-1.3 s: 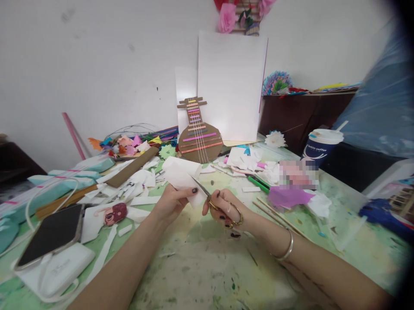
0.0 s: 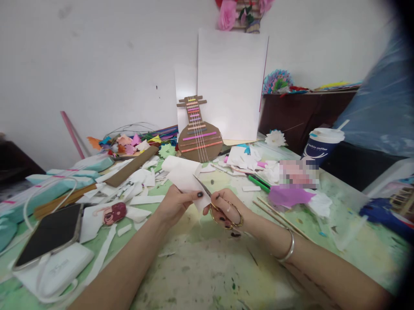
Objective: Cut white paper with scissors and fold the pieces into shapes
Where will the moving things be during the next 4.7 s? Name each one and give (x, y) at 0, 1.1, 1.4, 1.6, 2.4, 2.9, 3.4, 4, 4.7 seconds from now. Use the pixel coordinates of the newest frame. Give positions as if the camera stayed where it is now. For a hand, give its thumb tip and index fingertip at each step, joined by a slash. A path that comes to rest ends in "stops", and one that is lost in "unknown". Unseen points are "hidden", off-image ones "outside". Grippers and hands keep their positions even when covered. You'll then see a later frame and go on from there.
white paper piece: (191, 185) (192, 187) (192, 187) (193, 187) (192, 190) (194, 193) (197, 196) (197, 198) (198, 202)
left hand: (204, 193)/(206, 192) (206, 197)/(206, 186) (206, 197)/(205, 187) (205, 196)/(204, 185) (190, 179)/(194, 177) (193, 181)/(192, 181) (194, 183)/(193, 184) (196, 185)/(195, 186) (201, 189)/(200, 188)
right hand: (211, 191)/(207, 215) (211, 191)/(207, 196) (211, 192)/(206, 196) (211, 192)/(206, 196) (210, 195)/(205, 197) (211, 193)/(206, 196) stops

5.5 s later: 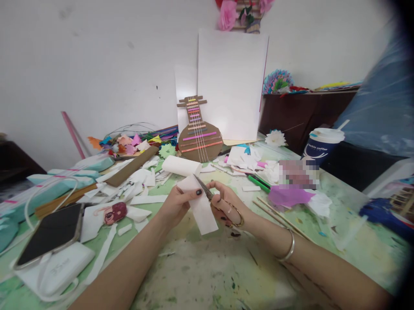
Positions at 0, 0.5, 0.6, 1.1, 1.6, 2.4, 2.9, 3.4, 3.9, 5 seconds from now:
gold-handled scissors: (212, 199) (214, 194) (216, 190) (226, 173) (233, 177) stops
white paper piece: (201, 203) (204, 203) (203, 204) (193, 199) (206, 187) (203, 192) (199, 190) (192, 188) (198, 209) (192, 208)
white paper piece: hidden hidden hidden hidden hidden hidden hidden (221, 181) (212, 185) (212, 185)
left hand: (203, 191)/(204, 189) (206, 194)/(207, 189) (205, 193)/(205, 189) (191, 182)/(194, 181) (199, 190)/(204, 180) (201, 192)/(202, 182) (201, 190)/(201, 181) (188, 185)/(190, 174) (197, 205)/(208, 197) (197, 229)/(198, 205)
right hand: (212, 193)/(205, 192) (213, 191)/(207, 190) (214, 184)/(210, 185) (224, 184)/(223, 185) (211, 190)/(214, 194) (207, 203)/(209, 205) (208, 193)/(205, 192) (228, 180)/(229, 172) (211, 199)/(203, 176) (198, 221)/(200, 222)

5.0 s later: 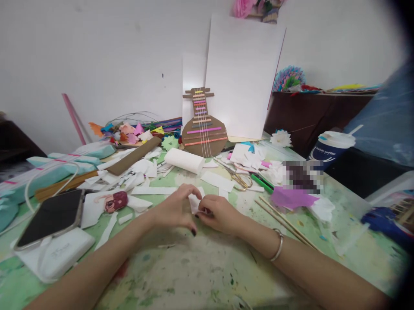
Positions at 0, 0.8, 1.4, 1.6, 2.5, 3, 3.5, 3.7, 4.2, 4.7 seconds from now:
left hand: (199, 224)/(201, 200) (191, 223)/(196, 227) (194, 219)/(195, 222) (194, 220)/(194, 221) (191, 220)/(197, 225) (191, 232)/(199, 235) (185, 236)/(198, 238) (183, 238)/(199, 236) (188, 238)/(199, 240) (191, 240)/(203, 232)
right hand: (200, 216)/(202, 217) (209, 223)/(205, 226) (206, 220)/(204, 221) stops

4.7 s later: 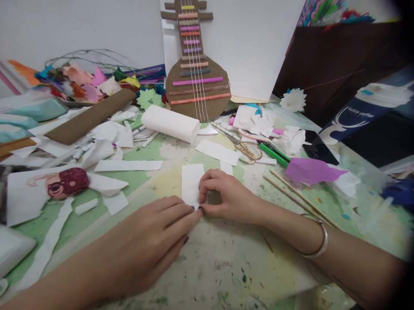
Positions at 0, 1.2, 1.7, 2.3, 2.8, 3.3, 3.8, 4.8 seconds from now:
left hand: (185, 235)/(203, 221) (190, 294)/(204, 223) (193, 290)/(204, 220) (182, 278)/(199, 226) (187, 207)/(190, 199) (182, 206)/(188, 194) (184, 175)/(178, 169) (188, 167)/(186, 167)
right hand: (204, 207)/(203, 205) (208, 203)/(213, 202) (208, 206)/(212, 206) (211, 205)/(213, 205) (207, 221)/(197, 228) (206, 226)/(200, 232) (213, 196)/(202, 199) (199, 169)/(198, 168)

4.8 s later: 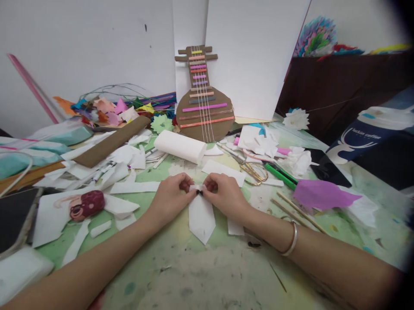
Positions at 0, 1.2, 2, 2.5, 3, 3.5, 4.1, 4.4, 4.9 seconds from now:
left hand: (195, 189)/(193, 189) (195, 193)/(199, 194) (194, 192)/(196, 194) (198, 196)/(200, 198) (195, 197)/(199, 198) (196, 197)/(201, 198) (195, 198)/(204, 196) stops

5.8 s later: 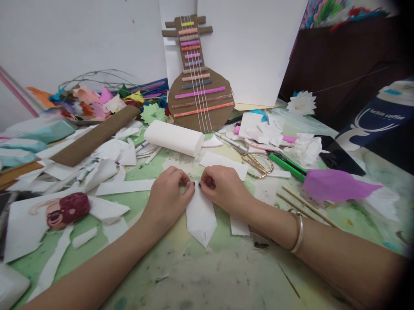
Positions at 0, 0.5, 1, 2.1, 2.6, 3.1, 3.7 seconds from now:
left hand: (189, 183)/(188, 186) (189, 188)/(187, 181) (187, 187)/(191, 188) (193, 191)/(197, 193) (193, 193)/(198, 195) (195, 199)/(199, 200) (198, 201)/(201, 201)
right hand: (204, 183)/(204, 185) (206, 187)/(204, 186) (206, 186)/(201, 189) (206, 189)/(200, 191) (205, 190)/(199, 192) (206, 190)/(198, 191) (204, 187)/(194, 187)

